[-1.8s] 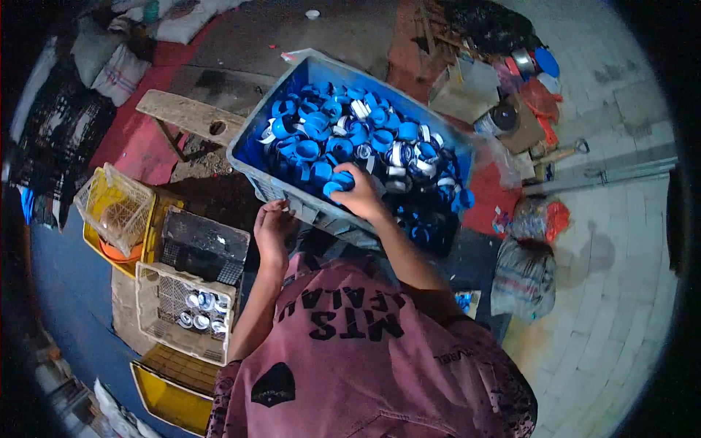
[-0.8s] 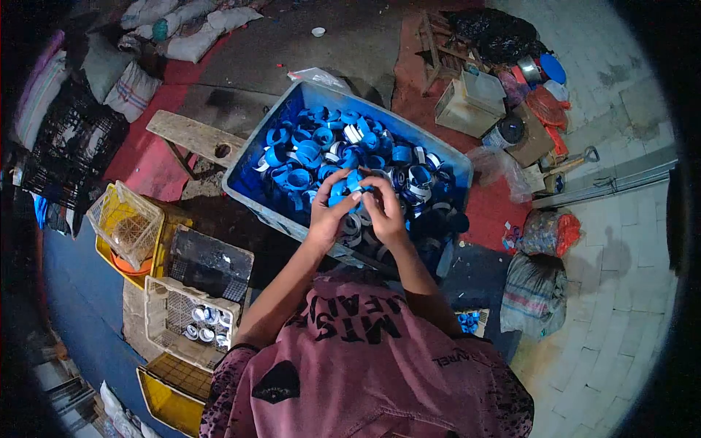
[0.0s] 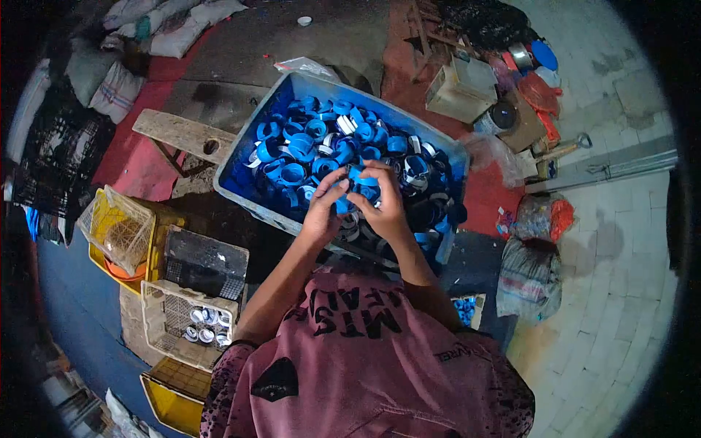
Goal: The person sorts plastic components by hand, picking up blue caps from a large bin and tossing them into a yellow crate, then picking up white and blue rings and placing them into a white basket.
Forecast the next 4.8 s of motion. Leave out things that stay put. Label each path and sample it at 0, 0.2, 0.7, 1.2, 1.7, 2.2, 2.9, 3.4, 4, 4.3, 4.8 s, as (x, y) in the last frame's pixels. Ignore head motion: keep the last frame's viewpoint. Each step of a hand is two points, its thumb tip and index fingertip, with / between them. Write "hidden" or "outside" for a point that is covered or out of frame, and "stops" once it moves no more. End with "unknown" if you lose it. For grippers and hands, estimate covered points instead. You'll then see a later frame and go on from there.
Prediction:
bunch of blue plastic caps: (353, 188) (342, 193) (327, 196) (325, 195) (337, 203) (320, 194) (307, 192) (323, 196) (340, 195) (334, 199) (318, 225)
pair of blue plastic caps: hidden hidden hidden hidden hidden hidden hidden (399, 210) (398, 194) (408, 196) (349, 220)
left hand: (343, 184)/(346, 173) (335, 180)/(342, 166) (315, 177)/(343, 170) (321, 175)/(344, 171) (321, 176)/(344, 177) (301, 170)/(320, 163) (290, 172)/(315, 164) (314, 174)/(334, 171) (340, 170)/(359, 167) (335, 174)/(352, 170) (300, 219)/(317, 205)
right hand: (351, 196)/(364, 177) (346, 198)/(349, 180) (332, 195)/(332, 177) (327, 189)/(331, 176) (378, 164)/(380, 155) (371, 246)/(375, 233) (371, 251)/(377, 227) (414, 194)/(403, 185) (410, 191)/(411, 174) (428, 186)/(421, 177) (365, 210)/(355, 194)

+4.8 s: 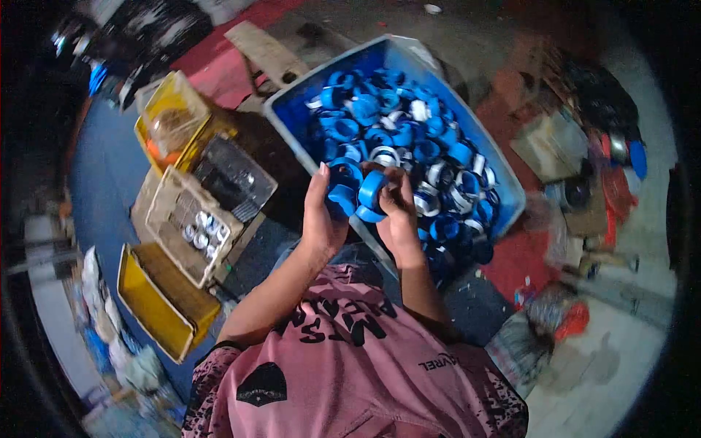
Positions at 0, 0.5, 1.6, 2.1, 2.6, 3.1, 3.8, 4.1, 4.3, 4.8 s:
bunch of blue plastic caps: (343, 188) (235, 243) (179, 318) (180, 313) (180, 313) (180, 313) hidden hidden hidden hidden
pair of blue plastic caps: (372, 197) (244, 240) (181, 315) (182, 311) (182, 311) (182, 311) hidden hidden hidden hidden
white and navy ring: hidden hidden hidden hidden hidden hidden hidden (402, 217) (411, 210) (424, 190)
left hand: (317, 166)/(343, 162) (184, 257)/(196, 247) (156, 333)/(160, 327) (156, 332)/(167, 324) (162, 326)/(169, 321) (165, 300)/(167, 295) (205, 237)/(211, 235) (253, 198)/(262, 195) (293, 181)/(300, 177) (324, 158)/(330, 155)
right hand: (383, 189)/(383, 169) (212, 242)/(214, 236) (157, 320)/(162, 322) (158, 314)/(169, 311) (157, 311)/(162, 312) (182, 286)/(186, 283) (310, 270)/(311, 262) (406, 230)/(414, 223) (406, 217)/(419, 208) (418, 194)/(430, 183)

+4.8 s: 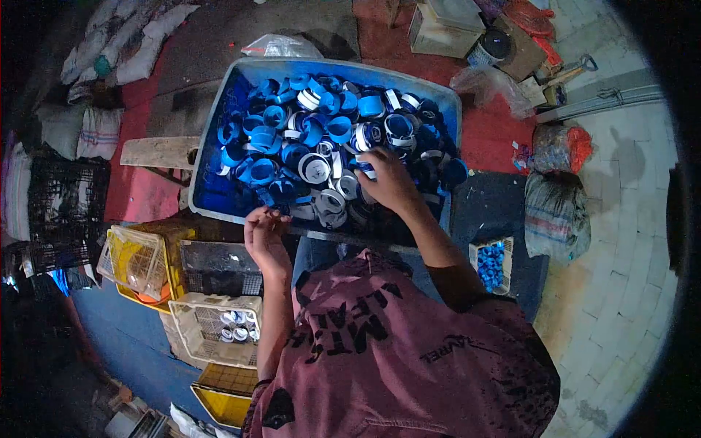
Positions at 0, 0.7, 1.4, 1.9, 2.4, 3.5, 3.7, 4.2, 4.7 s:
white cap with navy band: hidden hidden hidden hidden (363, 184) (318, 182) (320, 182) (317, 176) (322, 174)
left hand: (261, 218)/(264, 210) (258, 216)/(261, 207) (267, 211)/(270, 204) (269, 209)/(273, 202) (269, 205)/(273, 197) (297, 184)/(315, 174) (303, 183)/(317, 173) (297, 178)/(315, 169) (300, 174)/(320, 165)
right hand: (360, 175)/(362, 157) (338, 146)/(352, 138) (338, 161)/(351, 141) (367, 192)/(373, 170) (368, 187)/(359, 178) (348, 191)/(350, 180) (348, 192)/(350, 183) (351, 193)/(352, 183) (358, 175)/(362, 170)

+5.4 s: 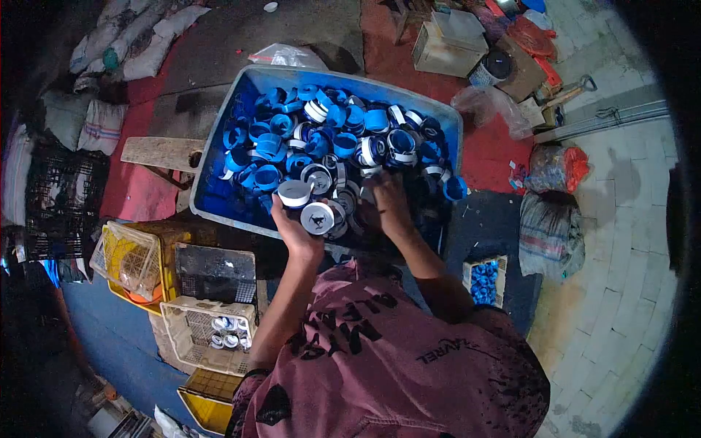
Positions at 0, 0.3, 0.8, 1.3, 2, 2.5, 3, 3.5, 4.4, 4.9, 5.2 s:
white cap with navy band: (294, 194) (296, 197) (302, 203) (242, 265) (220, 364) (215, 361) hidden hidden hidden hidden hidden
white cap with dark logo: (317, 218) (317, 223) (322, 232) (267, 282) (236, 363) (221, 358) hidden hidden hidden hidden hidden
white cap with dark logo: hidden (378, 197) (365, 198) (269, 260) (221, 360) (209, 364) hidden hidden hidden hidden hidden
blue plastic ring cap: hidden hidden hidden hidden hidden hidden hidden hidden hidden (236, 246) (273, 175)
blue plastic cap: (345, 143) (345, 143) (345, 143) (345, 143) (345, 143) (345, 143) (345, 143) (345, 143) (345, 143) (346, 146) (330, 170)
left hand: (272, 198)/(294, 186) (273, 200)/(301, 188) (278, 204)/(312, 193) (224, 276)/(243, 256) (217, 372)/(214, 358) (211, 369)/(205, 354) (226, 353)/(229, 339) (248, 301)/(255, 295) (256, 340)/(262, 336) (233, 260)/(239, 256) (265, 188)/(278, 184)
right hand: (369, 190)/(367, 179) (380, 187)/(378, 175) (372, 189)/(355, 180) (272, 255)/(254, 249) (218, 360)/(211, 356) (199, 364)/(197, 355) (220, 336)/(218, 330) (311, 258)/(303, 253) (364, 157)/(364, 143) (341, 161)/(350, 150) (319, 187)/(337, 174)

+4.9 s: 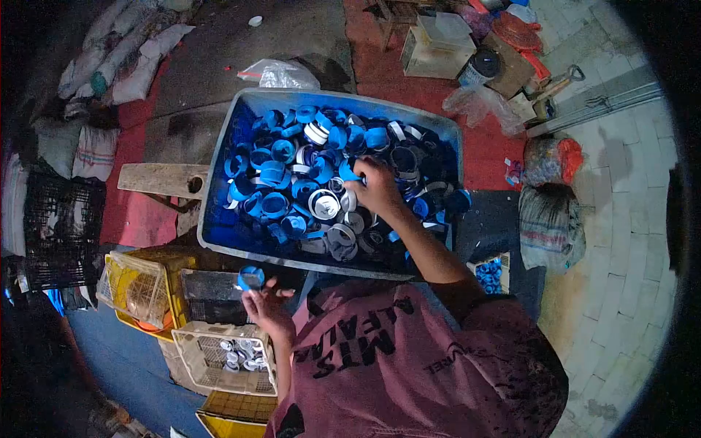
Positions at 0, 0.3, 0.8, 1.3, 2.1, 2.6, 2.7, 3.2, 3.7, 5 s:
blue plastic ring cap: (251, 278) (283, 207) (273, 183) (270, 176) (282, 175) (257, 195) (254, 217) (212, 308) (235, 413) outside
blue plastic cap: (350, 170) (340, 199) (290, 219) (281, 215) (294, 216) (276, 222) (269, 231) (242, 319) (253, 407) outside
stacked blue plastic caps: (376, 138) (376, 138) (376, 138) (369, 139) (309, 199) (275, 216) (266, 228) (231, 325) (240, 420) outside
left hand: (250, 292)/(255, 288) (276, 221)/(288, 215) (259, 196)/(292, 189) (255, 188)/(275, 187) (266, 182)/(295, 172) (243, 204)/(270, 189) (237, 214)/(261, 198) (209, 323)/(218, 299) (240, 420)/(232, 408) outside
right hand: (348, 186)/(356, 175) (333, 219)/(349, 204) (287, 248)/(291, 230) (367, 144)/(376, 130) (299, 218)/(318, 194) (277, 231)/(285, 221) (271, 244)/(277, 234) (238, 330)/(243, 323) (240, 421)/(239, 414) outside/(266, 437)

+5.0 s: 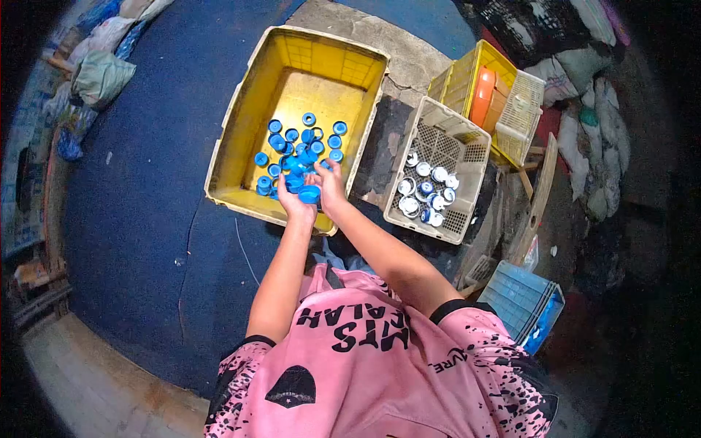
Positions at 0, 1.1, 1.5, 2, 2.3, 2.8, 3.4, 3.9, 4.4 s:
large round white lid: (524, 341) (524, 341) (524, 341) (524, 340) (538, 354) (544, 342) (540, 347) (541, 343) (541, 340)
small round white lid: hidden hidden (513, 347) (513, 347) (513, 347) (514, 348) (539, 347) (537, 339) (538, 337)
left hand: (279, 173)/(296, 167) (447, 215)/(449, 221) (501, 291)/(501, 295) (531, 342)/(528, 341) (550, 342)/(547, 339) (553, 338)/(547, 342) (552, 341)/(546, 344) (551, 337)/(547, 340) (551, 333)/(547, 338)
right hand: (315, 163)/(322, 159) (478, 319)/(475, 312) (506, 368)/(505, 365) (519, 346)/(523, 343) (535, 356)/(534, 356) (517, 354)/(519, 355) (546, 358)/(545, 358) (516, 345)/(507, 350) (526, 359)/(522, 359)

